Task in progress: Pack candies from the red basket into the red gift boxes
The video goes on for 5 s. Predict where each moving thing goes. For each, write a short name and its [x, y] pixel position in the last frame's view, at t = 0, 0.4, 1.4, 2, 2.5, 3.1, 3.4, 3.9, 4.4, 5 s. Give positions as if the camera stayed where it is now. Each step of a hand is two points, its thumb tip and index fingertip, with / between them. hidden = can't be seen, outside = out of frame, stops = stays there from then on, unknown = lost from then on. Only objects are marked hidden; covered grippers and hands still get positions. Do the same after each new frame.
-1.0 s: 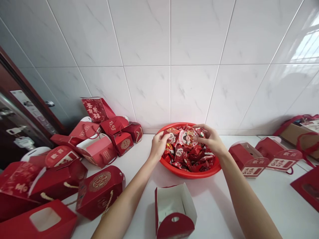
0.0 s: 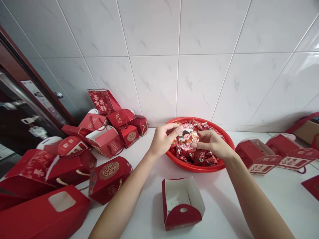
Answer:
round cartoon-printed candy pack: [187, 137] [189, 135] [195, 135] [196, 134] [190, 134] stops
left hand: [186, 127]/[184, 132] [189, 131]/[188, 135] [195, 137]/[193, 140] [195, 139]/[189, 143] [190, 133]/[189, 138] [189, 133]/[187, 138] [188, 131]/[186, 136] stops
right hand: [191, 147]/[191, 146] [192, 146]/[195, 145] [198, 131]/[196, 135] [198, 129]/[199, 135] [212, 141]/[212, 138] [204, 150]/[199, 139] [207, 142]/[204, 139] [209, 132]/[204, 125] [206, 137]/[204, 131] [211, 143]/[208, 144]

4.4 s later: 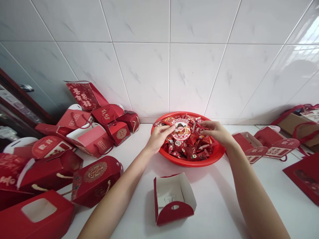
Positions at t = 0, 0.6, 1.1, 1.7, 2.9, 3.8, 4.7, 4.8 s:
round cartoon-printed candy pack: [181, 129] [181, 129] [181, 130] [176, 127] [174, 125] [170, 122] [173, 123] [176, 124]
left hand: [181, 127]/[178, 131] [180, 126]/[179, 130] [180, 127]/[178, 131] [175, 124]/[174, 125] [172, 121]/[171, 122] [169, 122]/[161, 113] [174, 128]/[166, 114] [176, 130]/[168, 114]
right hand: [198, 132]/[196, 126] [204, 138]/[201, 139] [200, 136]/[204, 141] [197, 136]/[197, 134] [190, 144]/[184, 145] [189, 128]/[194, 125] [196, 134]/[198, 128] [195, 136]/[198, 132]

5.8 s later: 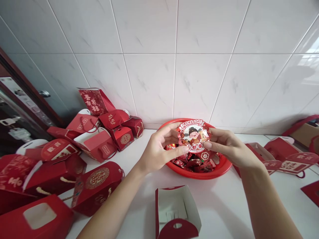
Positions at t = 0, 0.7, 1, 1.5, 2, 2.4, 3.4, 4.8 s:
round cartoon-printed candy pack: [193, 135] [193, 133] [187, 133] [163, 136] [171, 129] [172, 133] stops
left hand: [191, 149]/[188, 127] [185, 141]/[183, 135] [180, 131]/[179, 126] [168, 128]/[168, 132] [170, 125]/[169, 125] [170, 130]/[168, 130] stops
right hand: [202, 145]/[201, 146] [196, 143]/[203, 148] [194, 150]/[199, 147] [194, 149]/[193, 138] [188, 148]/[183, 149] [189, 158]/[187, 160] [192, 162]/[190, 164] [190, 138]/[193, 134]

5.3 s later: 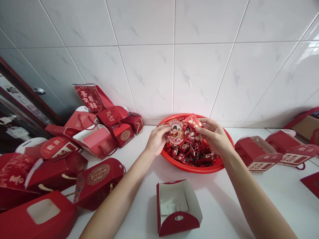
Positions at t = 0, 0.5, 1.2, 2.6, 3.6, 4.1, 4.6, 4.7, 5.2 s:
round cartoon-printed candy pack: [175, 132] [180, 136] [181, 144] [174, 137] stops
dark red rectangular snack packet: [193, 123] [191, 124] [187, 130] [175, 122] stops
left hand: [174, 127]/[171, 127] [179, 130]/[176, 131] [183, 131]/[182, 136] [173, 124]/[172, 127] stops
right hand: [195, 128]/[195, 123] [191, 131]/[194, 126] [189, 135]/[191, 129] [182, 162]/[185, 163] [189, 164]/[183, 163] [188, 164]/[185, 163] [189, 164]/[184, 164] [190, 165]/[181, 165] [191, 165]/[179, 167]

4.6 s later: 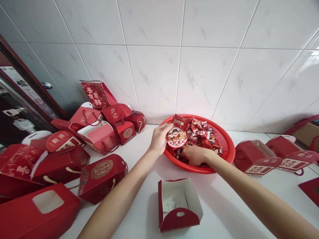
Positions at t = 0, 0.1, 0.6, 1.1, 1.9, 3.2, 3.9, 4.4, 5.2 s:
round cartoon-printed candy pack: [176, 137] [177, 138] [177, 138] [177, 138] [177, 138] [177, 137] [177, 136] [166, 131] [179, 140]
dark red rectangular snack packet: [180, 122] [182, 122] [181, 122] [181, 123] [181, 123] [180, 122] [180, 121] [169, 118] [183, 124]
small orange-red wrapped candy: hidden hidden hidden hidden hidden hidden hidden [200, 125] [206, 128]
left hand: [177, 124]/[175, 127] [177, 124]/[175, 128] [177, 124]/[175, 127] [177, 124]/[174, 128] [177, 124]/[175, 127] [177, 124]/[175, 127] [176, 123]/[175, 126] [170, 121]/[170, 123] [178, 125]/[176, 129]

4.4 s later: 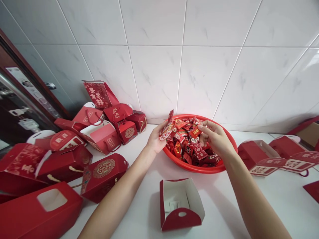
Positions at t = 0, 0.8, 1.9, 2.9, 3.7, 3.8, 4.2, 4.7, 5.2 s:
round cartoon-printed candy pack: [167, 131] [180, 140] [183, 141] [190, 139] [189, 141] [188, 142] [188, 146] [188, 143] [187, 142]
dark red rectangular snack packet: [170, 118] [184, 124] [188, 127] [194, 123] [194, 125] [193, 126] [192, 131] [191, 129] [190, 126]
small orange-red wrapped candy: [201, 125] [207, 128] [195, 134] [201, 132] [205, 131] [203, 132] [204, 132] [209, 128] [210, 125]
left hand: [171, 120]/[171, 122] [179, 125]/[177, 129] [178, 127]/[180, 134] [182, 130]/[184, 132] [185, 131]/[185, 130] [186, 132]/[185, 131] [186, 133]/[186, 134] [184, 131]/[184, 133] [183, 130]/[183, 131]
right hand: [197, 125]/[201, 129] [203, 129]/[204, 131] [191, 134]/[193, 139] [197, 132]/[197, 135] [200, 132]/[202, 137] [199, 133]/[201, 139] [201, 131]/[202, 136] [208, 127]/[211, 131] [207, 128]/[209, 127]

